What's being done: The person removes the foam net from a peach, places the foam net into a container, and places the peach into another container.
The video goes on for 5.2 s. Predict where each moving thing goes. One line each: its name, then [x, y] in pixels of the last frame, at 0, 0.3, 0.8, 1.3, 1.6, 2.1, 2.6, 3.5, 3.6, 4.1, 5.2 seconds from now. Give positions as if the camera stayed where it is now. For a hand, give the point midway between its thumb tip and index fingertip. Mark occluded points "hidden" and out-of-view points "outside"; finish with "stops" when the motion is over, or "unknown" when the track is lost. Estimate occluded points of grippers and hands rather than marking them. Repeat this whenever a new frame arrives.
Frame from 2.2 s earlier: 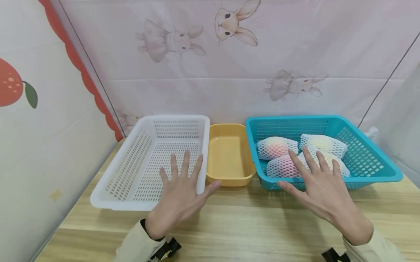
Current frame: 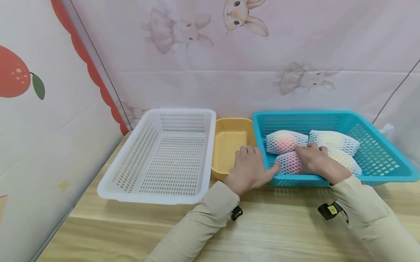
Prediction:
pink peach: [291, 163] [291, 163] [291, 163] [293, 162] [293, 161] [295, 157] [297, 153] [298, 154] [298, 155] [294, 172] [278, 206]
white foam net: [288, 163] [288, 163] [288, 163] [290, 162] [290, 161] [292, 157] [293, 153] [294, 154] [294, 154] [287, 171] [272, 202]
left hand: [264, 161] [264, 162] [264, 162] [263, 161] [263, 160] [263, 162] [263, 167] [259, 169] [258, 169] [253, 175] [244, 203]
right hand: [291, 161] [291, 163] [291, 162] [293, 161] [293, 161] [293, 157] [295, 152] [294, 153] [294, 154] [284, 171] [271, 205]

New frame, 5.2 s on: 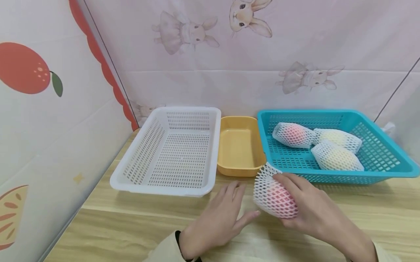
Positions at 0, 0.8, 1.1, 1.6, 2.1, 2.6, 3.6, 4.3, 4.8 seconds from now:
pink peach: [280, 199] [270, 221] [266, 220] [266, 217] [266, 216] [265, 217] [272, 199] [268, 172] [256, 169]
white foam net: [275, 195] [265, 220] [261, 220] [263, 217] [262, 217] [262, 218] [268, 199] [264, 173] [258, 170]
left hand: [248, 196] [237, 205] [231, 204] [228, 202] [226, 202] [226, 206] [245, 196] [247, 174] [243, 172]
right hand: [274, 198] [264, 218] [259, 218] [262, 213] [256, 211] [257, 215] [264, 199] [258, 171] [251, 168]

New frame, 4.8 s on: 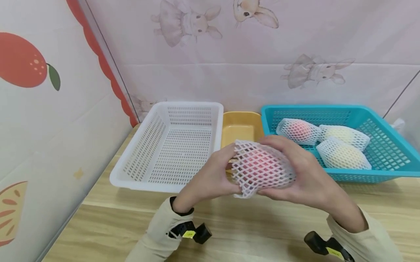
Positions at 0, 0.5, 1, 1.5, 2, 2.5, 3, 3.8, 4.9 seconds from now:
pink peach: [261, 168] [255, 166] [249, 159] [244, 159] [242, 157] [240, 156] [239, 155] [237, 154] [234, 154]
white foam net: [262, 169] [260, 166] [254, 159] [252, 158] [253, 159] [255, 158] [257, 156] [260, 155] [264, 154]
left hand: [247, 171] [246, 167] [236, 159] [233, 158] [231, 157] [231, 156] [230, 155] stops
right hand: [256, 167] [258, 169] [269, 159] [271, 161] [275, 162] [276, 160] [279, 158] [282, 157] [287, 153]

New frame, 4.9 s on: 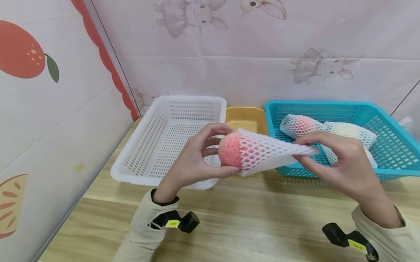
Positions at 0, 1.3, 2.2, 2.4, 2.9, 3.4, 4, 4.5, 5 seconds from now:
pink peach: [238, 151] [235, 149] [230, 147] [230, 147] [229, 145] [227, 144] [225, 143] [223, 142] [220, 140]
white foam net: [270, 152] [274, 150] [276, 148] [278, 147] [279, 147] [279, 146] [280, 145] [276, 147] [267, 146]
left hand: [231, 151] [227, 149] [223, 146] [222, 145] [220, 144] [217, 143] [216, 142] [214, 140] [210, 138]
right hand: [294, 151] [297, 150] [300, 146] [301, 145] [304, 145] [304, 144] [303, 144] [298, 146] [287, 146]

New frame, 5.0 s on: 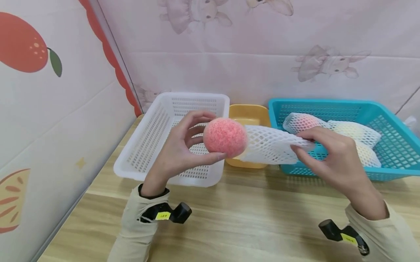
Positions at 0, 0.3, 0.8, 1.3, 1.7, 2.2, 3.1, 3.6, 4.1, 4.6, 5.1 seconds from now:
pink peach: [225, 138] [223, 136] [221, 135] [220, 134] [219, 134] [216, 131] [212, 128] [211, 128] [212, 128] [213, 129] [208, 126]
white foam net: [272, 145] [274, 143] [264, 150] [254, 147] [251, 127] [245, 132] [248, 134] [250, 139] [252, 140] [251, 139] [246, 137]
right hand: [292, 144] [292, 144] [268, 156] [259, 150] [256, 139] [243, 145] [238, 147] [239, 153] [239, 153] [239, 151] [239, 143]

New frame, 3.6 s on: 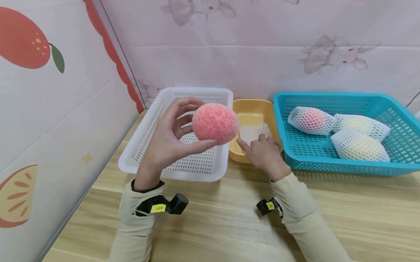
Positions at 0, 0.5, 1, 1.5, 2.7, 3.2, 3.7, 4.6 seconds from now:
pink peach: [215, 124] [216, 124] [217, 125] [211, 122] [205, 119] [203, 118] [203, 120] [199, 119]
right hand: [243, 149] [243, 148] [243, 147] [243, 139] [223, 138] [217, 151] [221, 150] [221, 150]

